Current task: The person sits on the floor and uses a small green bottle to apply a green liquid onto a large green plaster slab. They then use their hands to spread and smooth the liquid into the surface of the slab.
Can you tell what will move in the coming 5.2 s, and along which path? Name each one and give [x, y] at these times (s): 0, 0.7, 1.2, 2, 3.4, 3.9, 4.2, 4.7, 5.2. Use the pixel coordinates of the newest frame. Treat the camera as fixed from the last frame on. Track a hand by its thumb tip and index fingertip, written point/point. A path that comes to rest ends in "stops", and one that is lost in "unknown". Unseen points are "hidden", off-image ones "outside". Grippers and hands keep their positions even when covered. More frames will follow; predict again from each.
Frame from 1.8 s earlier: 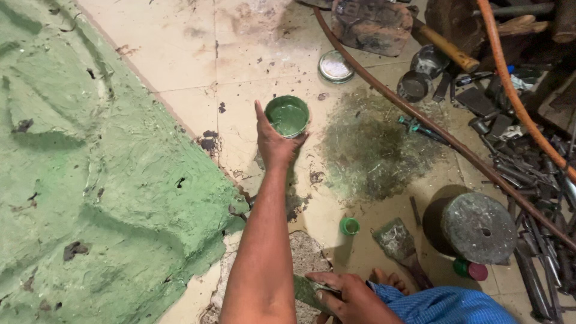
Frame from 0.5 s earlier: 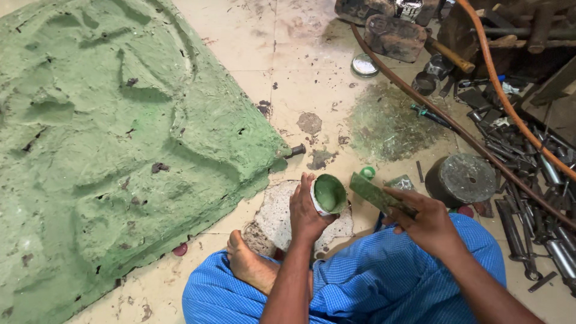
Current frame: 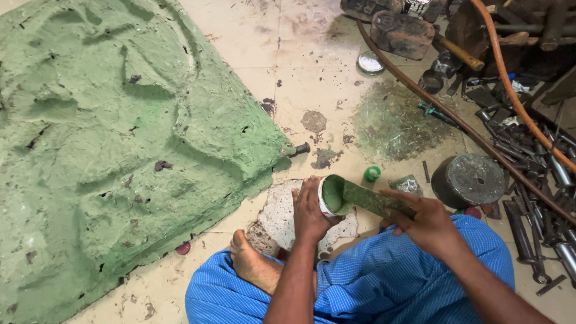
open tin of green putty: [334, 195] [337, 198] [341, 197] [350, 194] [308, 164] [299, 149] [299, 152] [303, 154] [296, 181]
flat metal scraper blade: [373, 201] [359, 202] [348, 213] [346, 211] [384, 137] [382, 134] [399, 130] [398, 138] [394, 140]
left hand: [343, 218]/[317, 179] [341, 220]/[322, 180] [337, 225]/[324, 183] [335, 220]/[318, 182] [329, 209]/[302, 175] [326, 202]/[296, 171] [326, 203]/[295, 173] [326, 198]/[294, 172] [320, 201]/[286, 177]
right hand: [386, 215]/[383, 192] [366, 207]/[358, 191] [363, 216]/[356, 203] [350, 213]/[345, 201] [394, 136]/[389, 142] [391, 144]/[386, 133] [409, 152]/[407, 146] [414, 139]/[404, 141] [411, 133]/[394, 131]

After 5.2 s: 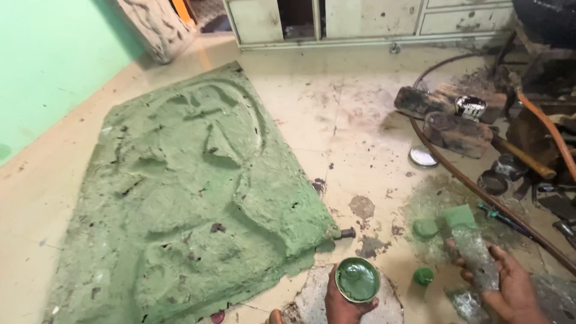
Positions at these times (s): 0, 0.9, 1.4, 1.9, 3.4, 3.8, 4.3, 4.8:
open tin of green putty: [357, 280] [388, 289] stops
flat metal scraper blade: [472, 248] [540, 258] outside outside [563, 307] outside outside outside
left hand: [378, 302]/[342, 265] [267, 303]/[252, 291] [269, 318]/[251, 301] [322, 315]/[296, 311] [301, 311]/[284, 307] outside/[266, 322] [300, 309]/[292, 303] [288, 319]/[283, 310]
right hand: [494, 246]/[472, 238] [565, 256]/[534, 235] outside outside outside/[564, 302] outside outside outside

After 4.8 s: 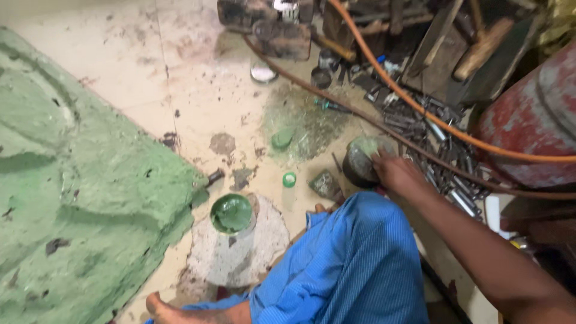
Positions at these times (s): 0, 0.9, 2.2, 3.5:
flat metal scraper blade: [372, 151] [361, 151] [399, 149] [363, 140]
left hand: [157, 300]/[149, 294] [157, 293]/[151, 289] [166, 283]/[161, 282] [169, 285]/[164, 287]
right hand: [377, 168]/[373, 155] [362, 165]/[356, 152] [412, 148]/[399, 138] [373, 149]/[357, 130]

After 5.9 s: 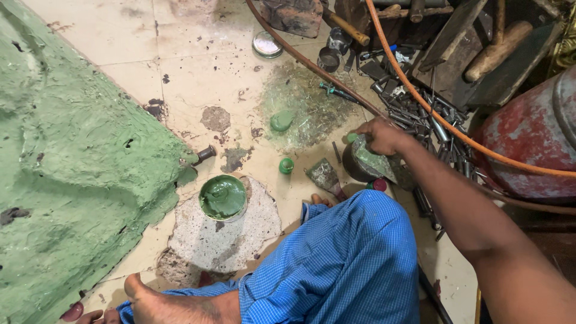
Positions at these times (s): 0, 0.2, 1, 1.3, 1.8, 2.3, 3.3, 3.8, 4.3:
flat metal scraper blade: [371, 159] [369, 164] [383, 165] stops
small green bottle: [286, 167] [286, 167] [286, 167] [286, 167] [286, 167] [269, 230] outside outside outside
right hand: [372, 146]/[350, 135] [369, 152]/[344, 146] [301, 139]/[291, 124] [291, 152]/[293, 141] [296, 167]/[283, 141] [271, 268]/[263, 208] outside outside outside

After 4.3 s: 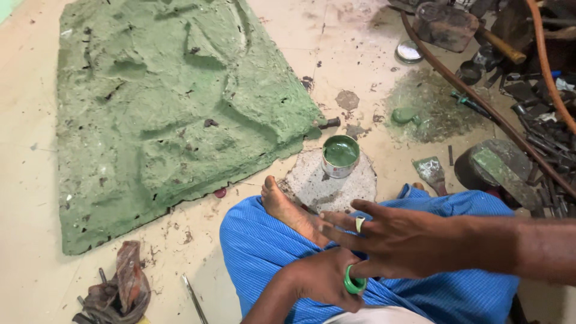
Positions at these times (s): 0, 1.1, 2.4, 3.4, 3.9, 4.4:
small green bottle: [354, 280] [337, 241] [339, 224] [240, 208] [232, 219] [240, 205]
left hand: [357, 309]/[360, 293] [344, 235]/[336, 224] [334, 202]/[334, 197] [248, 206]/[240, 199] [241, 214]/[231, 210] [247, 201]/[238, 193]
right hand: [373, 272]/[359, 265] [359, 292]/[338, 239] [364, 263]/[331, 220] [438, 126]/[440, 113] [436, 142]/[426, 111] [425, 132]/[428, 133]

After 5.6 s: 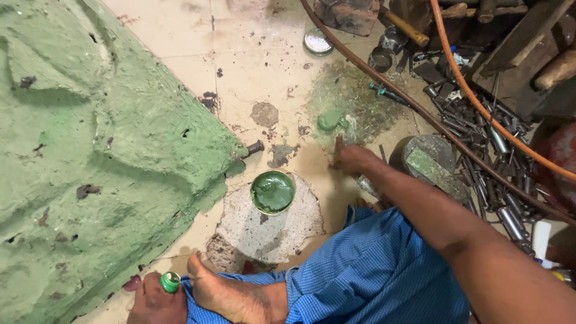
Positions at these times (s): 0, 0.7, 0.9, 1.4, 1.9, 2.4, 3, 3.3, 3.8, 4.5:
right hand: [333, 166]/[346, 134] [370, 125]/[358, 122] [369, 130]/[366, 123] [369, 134]/[373, 127] [382, 121]/[374, 125] [383, 119]/[375, 120] [384, 120]/[380, 96] [355, 116]/[393, 87] [338, 132]/[352, 103] [340, 144]/[373, 105]

